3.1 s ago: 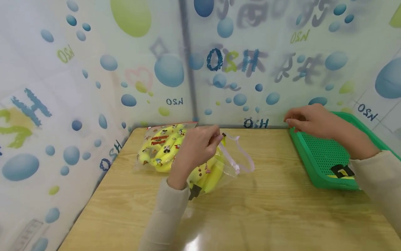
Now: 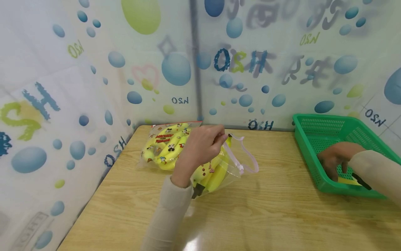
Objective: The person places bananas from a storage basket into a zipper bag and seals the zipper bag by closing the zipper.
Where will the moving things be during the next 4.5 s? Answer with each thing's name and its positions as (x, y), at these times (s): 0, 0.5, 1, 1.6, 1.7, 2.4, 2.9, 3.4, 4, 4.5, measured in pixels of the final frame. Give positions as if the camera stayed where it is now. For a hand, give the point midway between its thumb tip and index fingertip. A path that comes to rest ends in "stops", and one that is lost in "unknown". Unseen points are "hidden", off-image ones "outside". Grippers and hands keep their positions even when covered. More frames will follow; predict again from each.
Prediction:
yellow banana: hidden (344, 172) (351, 151) (329, 127) (315, 124) (260, 131) (241, 146) (228, 157) (225, 159) (227, 164)

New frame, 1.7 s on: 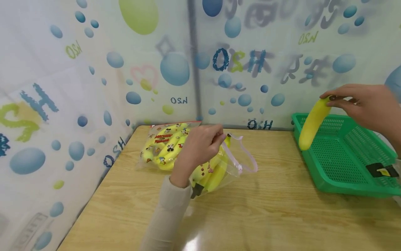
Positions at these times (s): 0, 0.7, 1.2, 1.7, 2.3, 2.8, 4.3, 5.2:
yellow banana: (313, 123) (257, 132) (238, 147) (225, 158) (222, 160) (222, 166) hidden hidden
clear bag with pink zipper and lettering: (221, 165) (221, 165) (221, 165) (221, 164) (218, 165) (219, 167) (219, 163) (233, 154)
left hand: (218, 139) (218, 138) (218, 138) (220, 137) (220, 137) (220, 137) (217, 134) (218, 127)
right hand: (325, 100) (274, 117) (246, 133) (232, 140) (224, 137) (221, 135) (240, 145) (253, 136)

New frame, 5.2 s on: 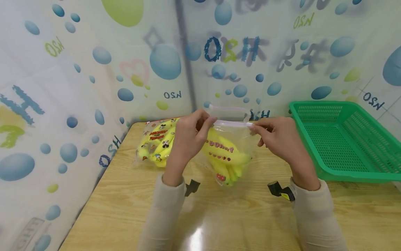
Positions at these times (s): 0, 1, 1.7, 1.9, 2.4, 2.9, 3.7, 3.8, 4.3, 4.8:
clear bag with pink zipper and lettering: (227, 150) (241, 149) (243, 151) (243, 152) (243, 154) (243, 154) (244, 154) (244, 154) (246, 154) (250, 150)
left hand: (210, 122) (219, 138) (234, 126) (256, 121) (265, 120) (263, 117) (257, 120) (259, 121) (256, 124) (246, 125)
right hand: (247, 129) (268, 115) (266, 117) (268, 117) (268, 117) (268, 116) (265, 117) (263, 118) (266, 120) (273, 120)

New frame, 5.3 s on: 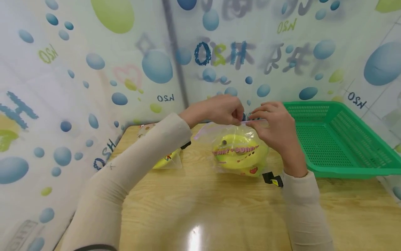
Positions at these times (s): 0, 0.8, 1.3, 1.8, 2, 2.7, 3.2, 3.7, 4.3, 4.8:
left hand: (237, 124) (228, 124) (222, 123) (221, 123) (219, 123) (213, 121) (208, 121) (203, 113) (206, 118) (218, 149)
right hand: (248, 122) (253, 121) (256, 122) (245, 125) (244, 125) (248, 123) (249, 123) (248, 122) (243, 121) (241, 119)

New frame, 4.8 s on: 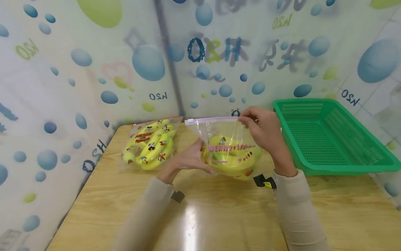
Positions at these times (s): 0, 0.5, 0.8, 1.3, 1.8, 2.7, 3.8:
clear bag with pink zipper and lettering: (231, 147) (226, 147) (220, 141) (216, 137) stops
left hand: (213, 149) (210, 146) (201, 137) (194, 131) (195, 130) (191, 127) (188, 129)
right hand: (236, 118) (247, 112) (241, 129) (226, 135) (229, 134) (224, 138) (230, 130)

